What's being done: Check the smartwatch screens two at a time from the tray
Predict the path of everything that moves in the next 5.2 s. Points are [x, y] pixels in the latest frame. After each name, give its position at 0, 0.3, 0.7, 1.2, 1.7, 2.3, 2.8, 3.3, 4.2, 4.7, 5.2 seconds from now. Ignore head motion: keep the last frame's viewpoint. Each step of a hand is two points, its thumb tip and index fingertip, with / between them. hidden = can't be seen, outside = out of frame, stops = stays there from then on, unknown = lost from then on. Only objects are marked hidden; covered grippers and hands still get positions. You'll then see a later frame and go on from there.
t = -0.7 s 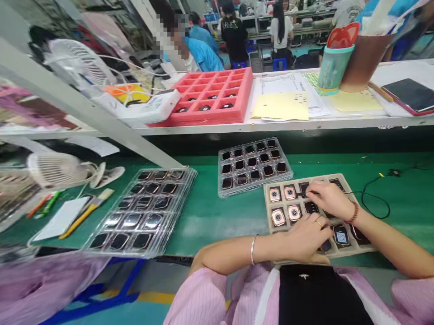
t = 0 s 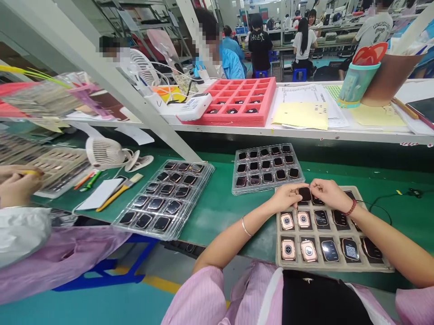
black charging cable: [376, 202] [372, 204] [370, 206] [373, 206] [371, 206] [365, 204] [360, 208] [357, 206] [359, 208] [362, 208] [355, 210]
rose-gold smartwatch: [304, 219] [304, 219] [304, 210] [308, 211] [306, 215] [304, 219] stops
rose-gold smartwatch: [309, 250] [309, 250] [309, 250] [309, 250] [311, 226] [312, 250] stops
left hand: [304, 199]/[309, 186] [299, 198]/[307, 188] [306, 219]/[309, 195] [308, 222]/[314, 205] [312, 240]/[318, 214] [317, 271]/[324, 246] [280, 204]/[281, 177] [285, 208]/[286, 182] [287, 215]/[287, 189] [290, 224]/[295, 205] [287, 244]/[290, 209]
right hand: [310, 188]/[311, 193] [319, 199]/[318, 203] [314, 203]/[315, 210] [325, 205]/[325, 209] [321, 219]/[324, 227] [301, 201]/[302, 206] [293, 201]/[296, 205] [291, 193]/[294, 199] [296, 221]/[300, 227] [298, 208]/[301, 214] [296, 251]/[300, 258]

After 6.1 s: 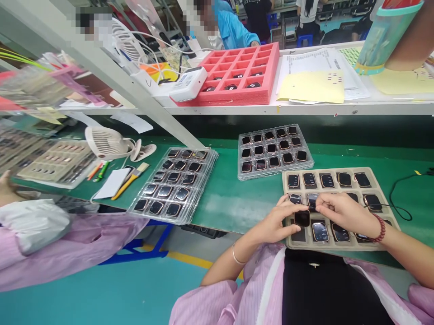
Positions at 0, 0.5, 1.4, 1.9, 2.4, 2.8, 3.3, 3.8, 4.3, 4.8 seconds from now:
beige watch tray: [334, 207] [334, 207] [334, 207] [295, 164] [273, 148] stops
black charging cable: [392, 197] [390, 194] [415, 181] [415, 181] [415, 181] outside outside outside outside outside
rose-gold smartwatch: [340, 233] [340, 233] [340, 233] [299, 183] [273, 159] stops
rose-gold smartwatch: [310, 181] [310, 181] [310, 181] [274, 145] [256, 134] stops
rose-gold smartwatch: [313, 201] [313, 201] [313, 201] [277, 162] [258, 146] stops
rose-gold smartwatch: [320, 232] [320, 232] [320, 232] [280, 186] [259, 162] stops
rose-gold smartwatch: [294, 181] [294, 181] [294, 181] [257, 148] [244, 136] stops
rose-gold smartwatch: [296, 200] [296, 200] [296, 200] [258, 167] [245, 148] stops
rose-gold smartwatch: [302, 218] [304, 217] [298, 228] [261, 188] [246, 164] stops
rose-gold smartwatch: hidden hidden hidden hidden [360, 180] [360, 180] [375, 177] [372, 180] [371, 180] [367, 181]
left hand: [303, 231]/[308, 210] [302, 228]/[310, 209] [291, 233]/[284, 201] [255, 185]/[253, 167] [240, 163]/[239, 153] [267, 160]/[264, 145] [363, 186]/[377, 168] [363, 183]/[374, 176] [363, 182]/[374, 167] [361, 181]/[376, 176]
right hand: [318, 207]/[322, 213] [316, 208]/[316, 212] [389, 213]/[386, 206] [342, 165]/[338, 165] [317, 149]/[312, 148] [375, 182]/[374, 186] [379, 175]/[376, 180] [385, 171]/[380, 175] [382, 177]/[379, 182] [376, 178]/[371, 180]

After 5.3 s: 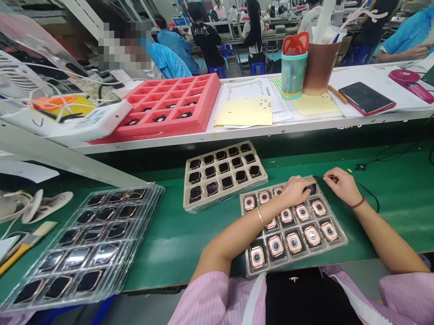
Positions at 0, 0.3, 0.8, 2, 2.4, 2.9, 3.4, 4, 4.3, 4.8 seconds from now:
black charging cable: [368, 191] [371, 195] [377, 196] [377, 199] [352, 195] [345, 197] [335, 199] [344, 205] [350, 203] [349, 209]
rose-gold smartwatch: [291, 191] [291, 191] [291, 191] [291, 191] [310, 190] [299, 185] [297, 191] stops
rose-gold smartwatch: [312, 236] [312, 236] [312, 236] [312, 236] [312, 236] [312, 236] [312, 236] [312, 236] [312, 236] [315, 217]
left hand: [309, 190]/[318, 183] [312, 193]/[318, 182] [318, 201]/[324, 198] [330, 224]/[338, 223] [311, 201]/[312, 202] [294, 190]/[300, 181] [293, 189]/[299, 184] [302, 207]/[310, 202] [302, 208]/[306, 205] [311, 228]/[319, 212]
right hand: [326, 181]/[325, 183] [334, 206]/[334, 210] [329, 195]/[328, 200] [340, 217]/[342, 222] [309, 191]/[309, 194] [304, 183]/[305, 187] [312, 205]/[315, 210] [313, 201]/[314, 206] [322, 217]/[324, 221] [321, 210]/[322, 216]

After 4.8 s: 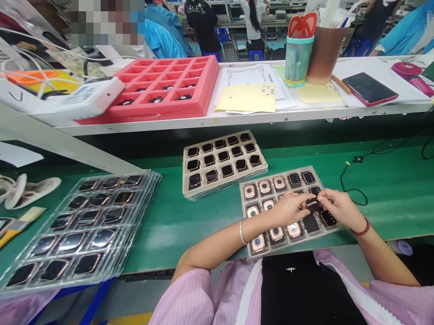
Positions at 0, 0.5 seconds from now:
rose-gold smartwatch: [313, 204] [313, 223]
left hand: [310, 213]/[318, 198] [312, 218]/[311, 216]
right hand: [319, 197]/[320, 203] [305, 181]/[305, 185]

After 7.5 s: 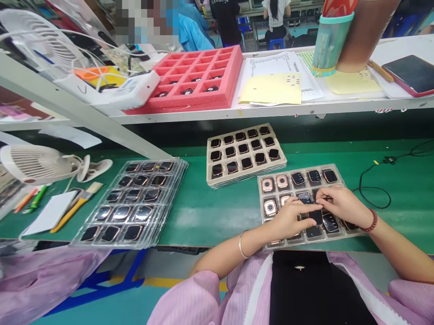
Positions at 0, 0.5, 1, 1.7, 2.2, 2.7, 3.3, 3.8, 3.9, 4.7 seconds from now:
black charging cable: [368, 187] [351, 176] [350, 175] [351, 176] [348, 182] [353, 183] [352, 189] [357, 189] [356, 188] [346, 181]
rose-gold smartwatch: [315, 215] [310, 226] stops
rose-gold smartwatch: [292, 227] [292, 227] [292, 227] [292, 227] [292, 227] [292, 227] [293, 226] [295, 216] [295, 217] [290, 232]
left hand: [318, 225]/[323, 210] [285, 194]/[286, 172] [278, 181]/[282, 169] [281, 185]/[285, 178] [284, 199]/[287, 182] [286, 204]/[292, 187] [287, 228]/[292, 200] [290, 225]/[297, 206] [289, 227]/[299, 209] [263, 187]/[267, 172]
right hand: [318, 197]/[320, 201] [289, 175]/[292, 181] [291, 175]/[292, 181] [293, 171]/[294, 175] [294, 200]/[298, 206] [297, 191]/[298, 197] [302, 223]/[308, 231] [303, 208]/[304, 214] [303, 204]/[304, 209] [276, 175]/[280, 182]

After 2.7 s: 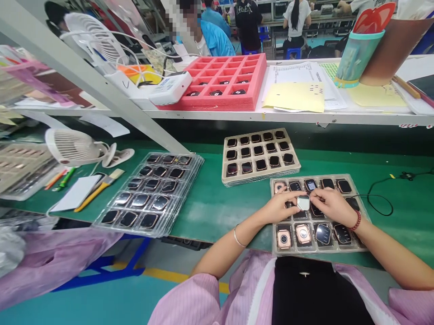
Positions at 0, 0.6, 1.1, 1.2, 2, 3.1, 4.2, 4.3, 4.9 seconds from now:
black charging cable: [372, 195] [371, 201] [376, 202] [376, 201] [364, 192] [361, 194] [359, 199] stops
rose-gold smartwatch: [303, 233] [305, 233] [308, 222] [308, 224] [303, 238] stops
rose-gold smartwatch: [283, 238] [283, 238] [283, 238] [283, 238] [283, 238] [283, 238] [281, 220] [282, 226] [285, 221]
left hand: [300, 209]/[306, 193] [300, 234]/[307, 206] [303, 231]/[311, 212] [303, 233]/[313, 216] [277, 190]/[282, 176] [281, 211]/[287, 192] [281, 236]/[284, 202] [279, 231]/[283, 202] [282, 230]/[287, 208]
right hand: [312, 197]/[312, 204] [315, 230]/[322, 239] [317, 215]/[318, 222] [317, 211]/[318, 217] [291, 180]/[293, 187] [292, 196]/[294, 201] [291, 216]/[296, 222] [292, 222]/[297, 227] [292, 211]/[297, 219]

